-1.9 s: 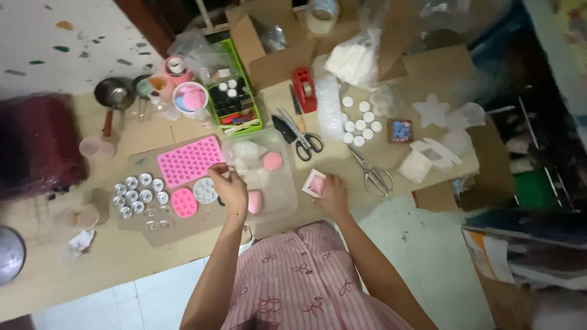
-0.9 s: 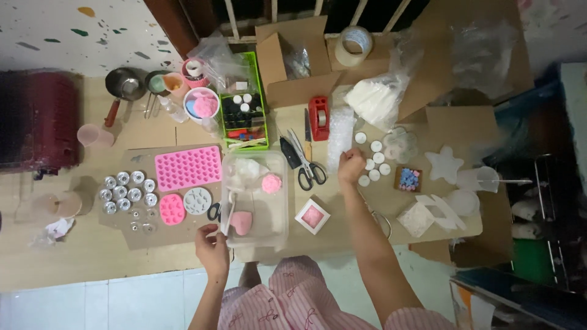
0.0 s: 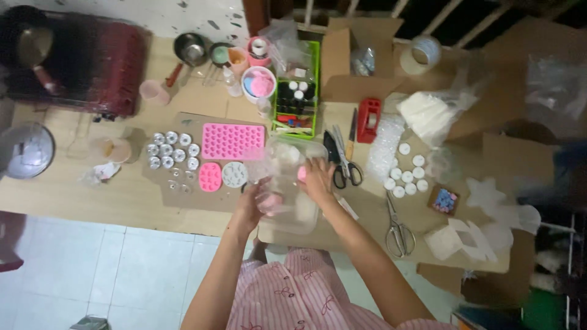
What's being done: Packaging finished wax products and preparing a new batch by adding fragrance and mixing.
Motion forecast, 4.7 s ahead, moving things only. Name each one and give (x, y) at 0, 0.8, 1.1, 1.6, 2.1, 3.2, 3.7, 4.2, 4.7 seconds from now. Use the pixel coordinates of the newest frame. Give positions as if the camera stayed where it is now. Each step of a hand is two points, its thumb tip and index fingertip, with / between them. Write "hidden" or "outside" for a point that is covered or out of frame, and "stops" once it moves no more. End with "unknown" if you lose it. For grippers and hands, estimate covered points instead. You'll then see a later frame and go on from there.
white window box with folding lid: (451, 242) (451, 242) (451, 242) (451, 242) (451, 242) (451, 242) (456, 229) (440, 242) (449, 233)
pink rose-shaped candle: (304, 173) (300, 207) (312, 214) (330, 234) (337, 228) (404, 251) (443, 228) (431, 241) (438, 232)
bubble wrap strip: (271, 174) (252, 197) (284, 223) (316, 318) outside (440, 284) (491, 249) (479, 258) (540, 292)
left hand: (256, 185)/(267, 179) (290, 165)/(309, 155) (308, 173)/(328, 166) (320, 233)/(352, 199) (326, 195)/(355, 200) (378, 249)/(381, 239) (360, 233)/(361, 231) (394, 238)/(393, 235) (419, 211)/(421, 204)
right hand: (298, 183)/(307, 159) (298, 221)/(310, 188) (301, 229)/(336, 197) (365, 203)/(387, 169) (336, 256)/(337, 252) (406, 254)/(404, 244) (431, 235)/(451, 225) (419, 243)/(438, 241) (436, 251)/(468, 237)

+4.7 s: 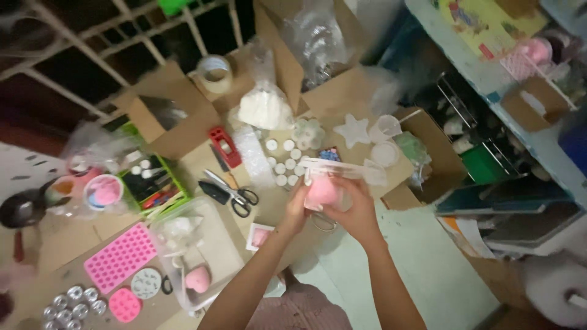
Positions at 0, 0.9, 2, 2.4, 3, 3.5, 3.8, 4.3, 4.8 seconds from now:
white window box with folding lid: (325, 186) (188, 235) (202, 263) (188, 296) (185, 299) (193, 287) (199, 249) (188, 270) (198, 273)
pink rose-shaped candle: (322, 191) (217, 216) (234, 236) (229, 254) (233, 257) (233, 231) (234, 217) (239, 231) (248, 234)
bubble wrap strip: (322, 191) (217, 219) (234, 239) (228, 257) (233, 259) hidden hidden hidden hidden
left hand: (309, 185)/(313, 178) (214, 224)/(216, 196) (219, 234)/(235, 217) (225, 250)/(234, 230) (227, 254)/(231, 231) (233, 252)/(241, 218) (222, 237)/(209, 206) (211, 242)/(209, 225) (219, 216)/(219, 214)
right hand: (324, 206)/(334, 179) (232, 245)/(236, 215) (249, 307)/(223, 202) (242, 298)/(241, 217) (227, 310)/(224, 229) (237, 281)/(218, 220) (243, 282)/(248, 198) (232, 267)/(231, 205) (253, 267)/(245, 202)

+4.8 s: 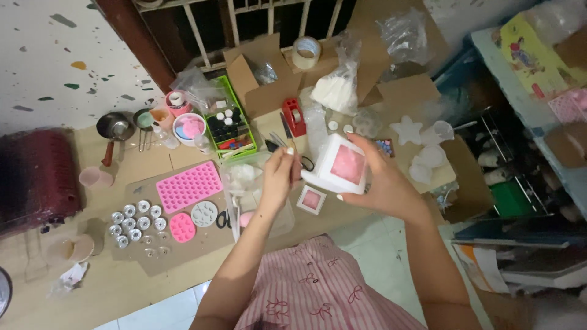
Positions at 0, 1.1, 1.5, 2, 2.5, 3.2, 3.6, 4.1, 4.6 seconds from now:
white window box with pink candle: (311, 199) (311, 199) (311, 199) (311, 199) (311, 199) (321, 193) (401, 227) outside outside
white window box with folding lid: (341, 165) (325, 155) (324, 153) (330, 155) (332, 162) (324, 154) (363, 223) outside outside
pink rose-shaped candle: (348, 164) (328, 151) (327, 149) (332, 151) (333, 158) (325, 153) (364, 222) outside outside
left hand: (297, 161)/(295, 160) (323, 170)/(304, 140) (323, 167)/(305, 136) (323, 169)/(308, 141) (323, 192)/(314, 144) (312, 187)/(292, 143) (329, 244)/(332, 187) (375, 311)/(380, 301) outside
right hand: (345, 195)/(353, 134) (315, 188)/(357, 141) (315, 191)/(353, 140) (309, 182)/(359, 139) (337, 190)/(337, 143) (315, 206)/(324, 186) (403, 246)/(396, 217) outside outside

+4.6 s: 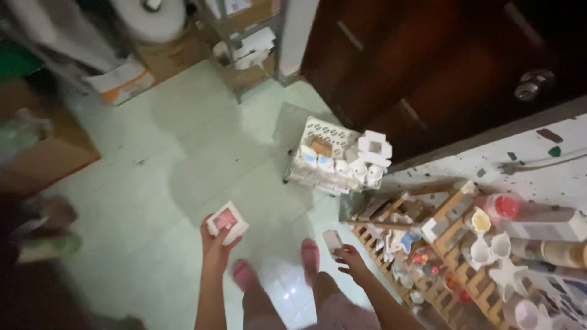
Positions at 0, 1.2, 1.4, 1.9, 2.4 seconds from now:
white window box with pink candle: (333, 242) (370, 146) (371, 143) (371, 144) (385, 145)
white window box with folding lid: (227, 223) (349, 144) (353, 142) (356, 141) (366, 143)
pink rose-shaped candle: (225, 220) (348, 144) (354, 140) (356, 138) (367, 141)
left hand: (225, 228)/(210, 216) (346, 157)/(334, 138) (351, 156)/(339, 132) (352, 149)/(347, 137) (334, 165)/(334, 171)
right hand: (335, 252)/(339, 246) (374, 158)/(378, 139) (378, 153)/(377, 141) (379, 152)/(377, 141) (352, 165)/(354, 165)

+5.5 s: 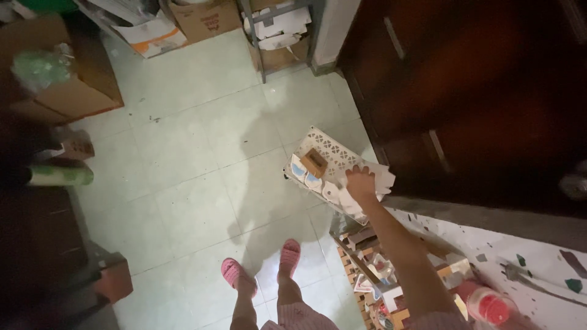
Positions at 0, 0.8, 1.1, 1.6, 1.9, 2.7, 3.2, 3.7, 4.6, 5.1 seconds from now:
bubble wrap strip: hidden hidden hidden outside outside outside outside outside (257, 202) (334, 197)
white window box with folding lid: (378, 180) (345, 197) (343, 197) (350, 196) stops
right hand: (353, 180)/(351, 173) (365, 190)/(370, 184) (344, 202)/(347, 196) (253, 229)/(250, 238) outside outside outside outside (279, 209)/(287, 208) (343, 187)/(353, 183)

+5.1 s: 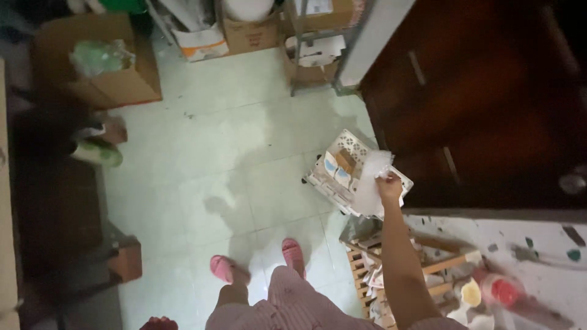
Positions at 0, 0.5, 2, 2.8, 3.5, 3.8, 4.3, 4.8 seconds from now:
bubble wrap strip: (371, 182) (362, 174) hidden hidden hidden hidden hidden hidden
right hand: (376, 175)/(385, 173) (364, 180)/(371, 166) (77, 208)/(79, 205) (15, 182)/(20, 168) outside outside outside outside

